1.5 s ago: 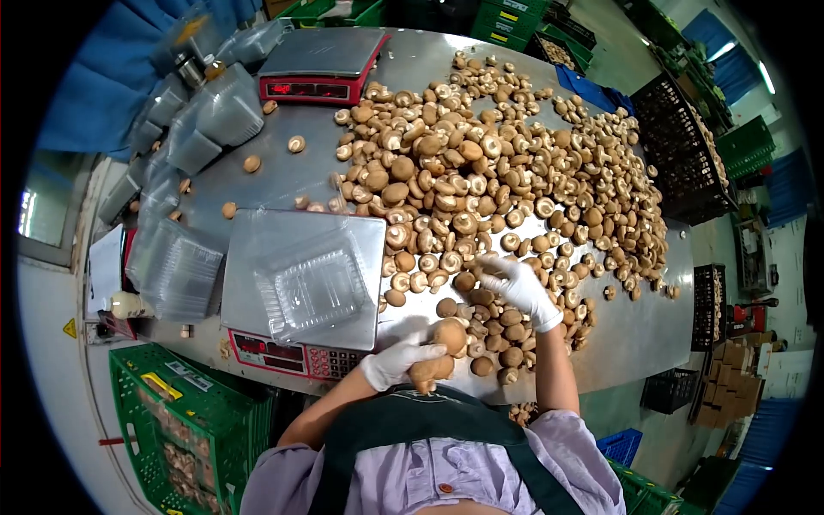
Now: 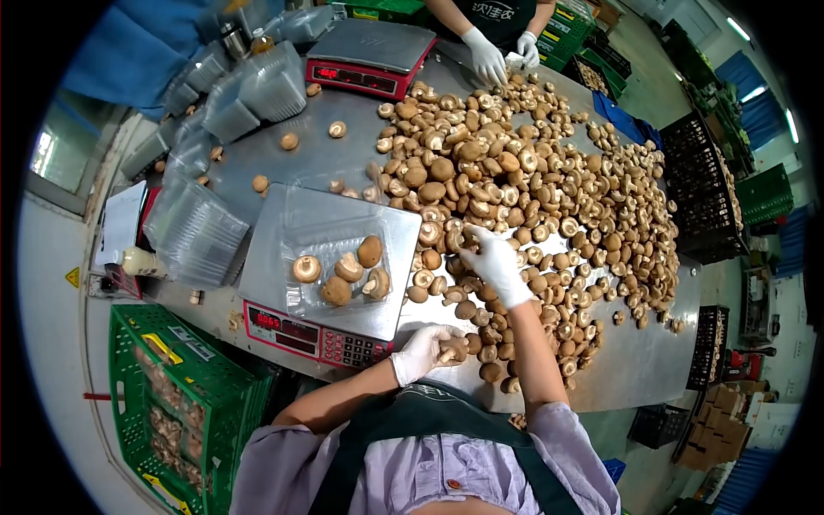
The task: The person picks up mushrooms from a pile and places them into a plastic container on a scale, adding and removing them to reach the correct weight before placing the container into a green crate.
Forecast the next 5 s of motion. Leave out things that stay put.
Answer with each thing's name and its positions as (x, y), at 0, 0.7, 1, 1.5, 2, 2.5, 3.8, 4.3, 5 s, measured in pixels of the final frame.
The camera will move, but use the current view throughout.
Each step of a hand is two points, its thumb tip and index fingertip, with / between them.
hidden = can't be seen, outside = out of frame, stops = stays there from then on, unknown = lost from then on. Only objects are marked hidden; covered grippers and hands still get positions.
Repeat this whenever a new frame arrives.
second handful of brown mushrooms: (452, 349) (435, 335) (437, 340) (448, 331) (449, 332) (453, 337) (452, 342) (454, 345) (340, 263)
left hand: (446, 332)/(459, 336) (434, 309)/(460, 298) (433, 330)/(457, 300) (429, 298)/(460, 312) (430, 299)/(461, 316) (440, 306)/(466, 315) (437, 319)/(464, 310) (453, 329)/(471, 328) (352, 290)/(334, 248)
right hand: (463, 254)/(469, 228) (466, 282)/(460, 262) (430, 246)/(434, 219) (459, 318)/(457, 299) (464, 224)/(475, 194) (483, 272)/(487, 256) (476, 251)/(473, 225) (457, 353)/(461, 308) (476, 321)/(478, 295)

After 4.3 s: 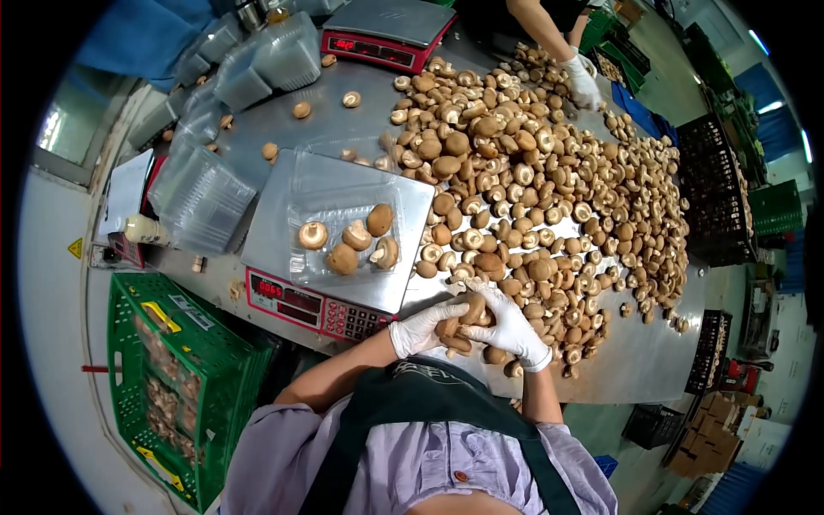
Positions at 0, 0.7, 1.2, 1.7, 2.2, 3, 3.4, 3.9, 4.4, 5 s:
second handful of brown mushrooms: (461, 322) (349, 229) (346, 241) stops
third handful of brown mushrooms: hidden hidden hidden (471, 216) (471, 182) (462, 153) (481, 173) (458, 177) (471, 268) (405, 241)
round brown mushroom: hidden hidden hidden hidden hidden hidden hidden hidden (477, 250) (380, 210)
left hand: (461, 306)/(478, 306) (359, 257)/(342, 212) (333, 249)/(316, 222) (325, 254)/(315, 233) (308, 258)/(297, 240) (278, 256)/(271, 239) (286, 245)/(279, 230) (272, 260)/(264, 243) (441, 304)/(423, 254) (337, 265)/(315, 236)
right hand: (463, 330)/(470, 283) (485, 298)/(488, 272) (459, 215)/(470, 191) (470, 212)/(474, 200) (468, 183)/(471, 174) (457, 161)/(462, 137) (474, 183)/(474, 166) (454, 184)/(462, 174) (496, 255)/(469, 243) (385, 219)/(386, 190)

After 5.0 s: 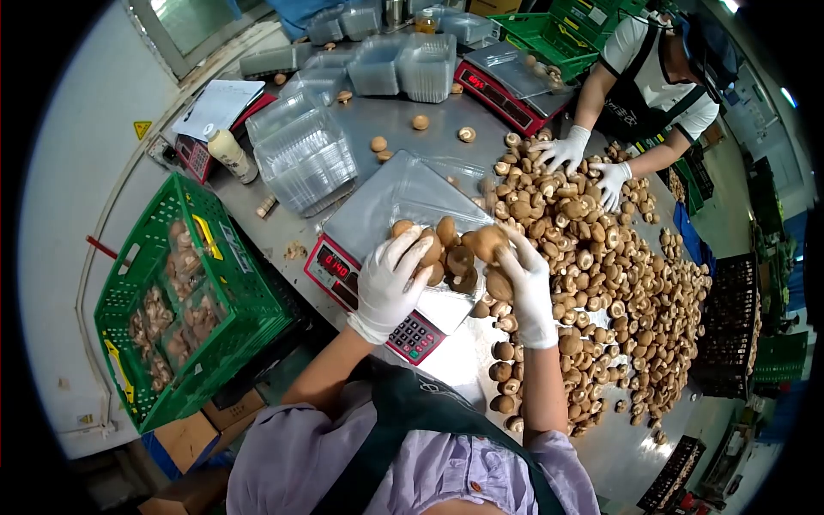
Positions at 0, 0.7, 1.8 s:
third handful of brown mushrooms: (497, 277) (561, 314) (545, 327)
round brown mushroom: (489, 243) (428, 252) (428, 252)
left hand: (431, 273)/(429, 240) (326, 196)/(325, 183) (384, 145)/(397, 141)
right hand: (492, 253)/(496, 230) (574, 302)/(560, 288) (555, 304)/(544, 298)

